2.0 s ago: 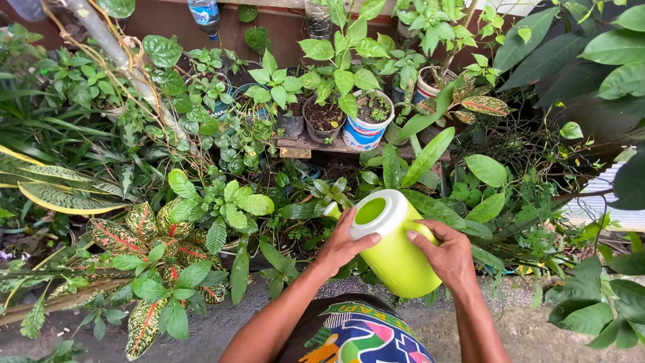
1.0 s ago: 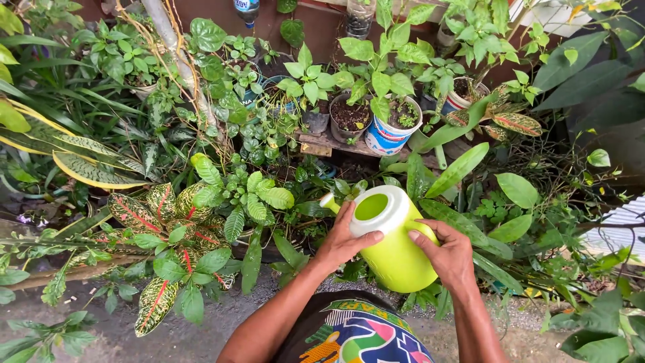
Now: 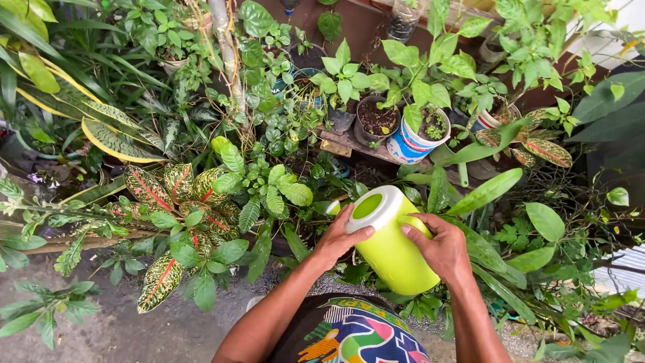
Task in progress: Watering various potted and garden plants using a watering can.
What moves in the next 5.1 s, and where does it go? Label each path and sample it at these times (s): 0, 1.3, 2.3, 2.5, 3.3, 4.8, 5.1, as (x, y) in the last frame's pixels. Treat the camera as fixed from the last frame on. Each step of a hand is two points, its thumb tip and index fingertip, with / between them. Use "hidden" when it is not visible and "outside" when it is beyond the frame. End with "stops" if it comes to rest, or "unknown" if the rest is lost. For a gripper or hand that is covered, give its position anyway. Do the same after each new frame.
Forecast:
lime green watering can with white top: (394, 240) (389, 250) (336, 228) (331, 231) (407, 269) (412, 245) (434, 255)
left hand: (374, 229)/(350, 205) (385, 258)/(342, 217) (312, 222)/(293, 208) (308, 227)/(288, 210) (406, 280)/(365, 229) (398, 232)/(377, 206) (427, 252)/(403, 208)
right hand: (402, 228)/(406, 218) (406, 248)/(410, 233) (337, 217)/(340, 202) (339, 220)/(341, 205) (429, 275)/(434, 260) (425, 248)/(433, 236) (450, 275)/(461, 262)

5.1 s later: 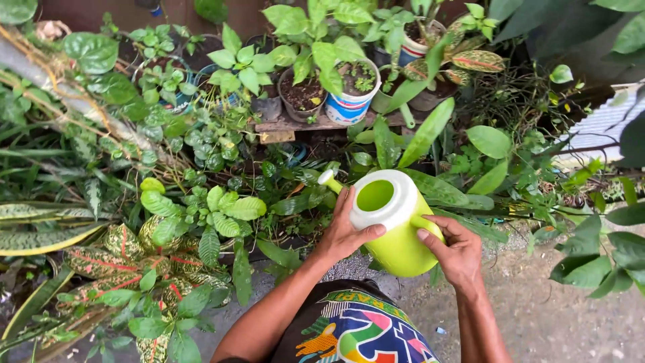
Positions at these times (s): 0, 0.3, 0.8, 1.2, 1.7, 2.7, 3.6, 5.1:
lime green watering can with white top: (396, 223) (445, 244) (486, 274) (464, 267) (434, 245) (495, 274) (455, 257) (511, 280)
left hand: (385, 229)/(352, 188) (449, 259)/(404, 199) (494, 283)/(443, 223) (451, 260)/(415, 219) (410, 232)/(384, 206) (498, 278)/(451, 222) (434, 244)/(404, 214) (524, 287)/(472, 227)
right hand: (419, 235)/(424, 217) (469, 261)/(477, 244) (506, 285)/(513, 269) (486, 268)/(491, 254) (447, 237)/(453, 224) (514, 281)/(522, 267) (472, 252)/(478, 240) (529, 288)/(537, 275)

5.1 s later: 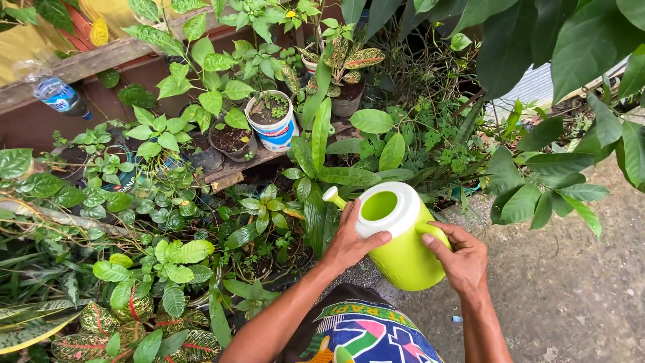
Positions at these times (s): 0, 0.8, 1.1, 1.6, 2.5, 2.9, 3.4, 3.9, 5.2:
lime green watering can with white top: (402, 235) (371, 232) (368, 229) (406, 231) (443, 255) (420, 242) (408, 235) (443, 245) (432, 244)
left hand: (395, 237)/(360, 199) (347, 221)/(333, 203) (346, 219)/(331, 202) (388, 235)/(360, 195) (420, 248)/(395, 212) (390, 227)/(378, 203) (378, 223)/(369, 199) (420, 243)/(398, 203) (402, 230)/(386, 206)
right hand: (424, 237)/(430, 222) (377, 224)/(384, 209) (374, 221)/(380, 207) (431, 240)/(433, 226) (465, 258)/(468, 245) (436, 233)/(443, 222) (422, 227)/(431, 217) (465, 248)/(473, 235) (446, 232)/(451, 222)

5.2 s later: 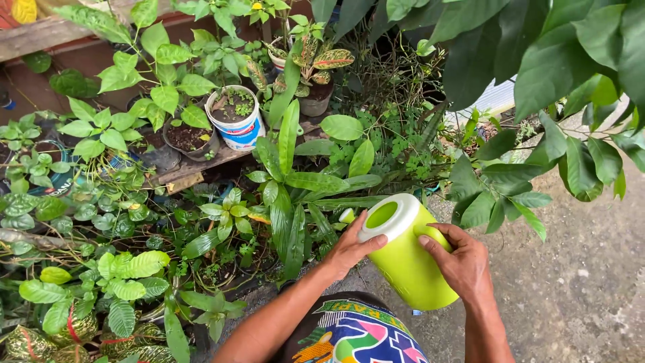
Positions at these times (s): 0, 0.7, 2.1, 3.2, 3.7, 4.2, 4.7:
lime green watering can with white top: (410, 251) (425, 268) (382, 252) (417, 257) (385, 250) (358, 240) (368, 242)
left hand: (383, 239)/(363, 212) (408, 270)/(378, 223) (351, 244)/(338, 215) (402, 262)/(368, 213) (363, 247)/(338, 211) (332, 236)/(315, 212) (354, 246)/(323, 206)
right hand: (424, 239)/(428, 229) (449, 271)/(453, 258) (395, 241)/(401, 227) (443, 262)/(446, 248) (406, 246)/(409, 232) (368, 231)/(374, 215) (391, 244)/(398, 229)

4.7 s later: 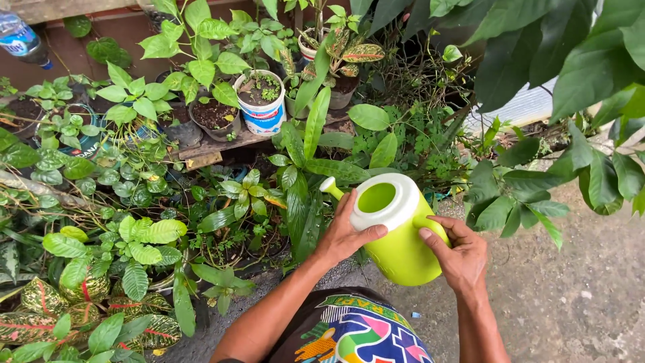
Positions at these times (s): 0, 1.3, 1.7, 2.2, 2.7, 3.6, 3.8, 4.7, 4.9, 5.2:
lime green watering can with white top: (399, 228) (369, 220) (377, 222) (402, 236) (388, 232) (355, 215) (365, 217) (370, 229) (361, 225) (350, 220)
left hand: (389, 228)/(355, 189) (342, 212)/(326, 195) (357, 221)/(331, 192) (394, 240)/(355, 199) (370, 230)/(339, 200) (334, 211)/(310, 188) (354, 220)/(321, 185) (349, 227)/(320, 201) (336, 218)/(313, 200) (323, 209)/(307, 196)
right hand: (421, 233)/(429, 219) (376, 207)/(381, 193) (396, 220)/(401, 204) (426, 240)/(432, 222) (407, 229)/(412, 214) (371, 210)/(376, 194) (388, 219)/(394, 202) (387, 223)/(391, 208) (371, 214)/(373, 199) (353, 205)/(356, 191)

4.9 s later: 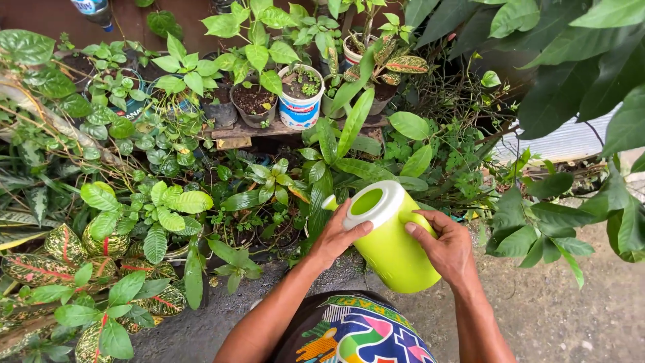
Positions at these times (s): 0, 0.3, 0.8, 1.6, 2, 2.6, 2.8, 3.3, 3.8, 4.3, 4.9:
lime green watering can with white top: (393, 236) (384, 229) (380, 229) (417, 272) (410, 264) (354, 222) (348, 216) (373, 220) (397, 237) (381, 236) (351, 220)
left hand: (371, 224)/(346, 203) (361, 213)/(341, 198) (359, 223)/(333, 193) (410, 279)/(367, 233) (394, 263)/(359, 227) (331, 214)/(315, 198) (324, 210)/(310, 192) (361, 218)/(331, 184) (385, 235)/(348, 203) (359, 227)/(333, 206) (328, 212)/(308, 194)
right hand: (407, 227)/(411, 213) (391, 215)/(396, 201) (398, 225)/(405, 211) (442, 276)/(447, 259) (430, 263)/(434, 248) (360, 214)/(364, 202) (357, 209)/(362, 196) (396, 220)/(403, 203) (419, 235)/(423, 219) (389, 226)/(394, 212) (360, 213)/(363, 199)

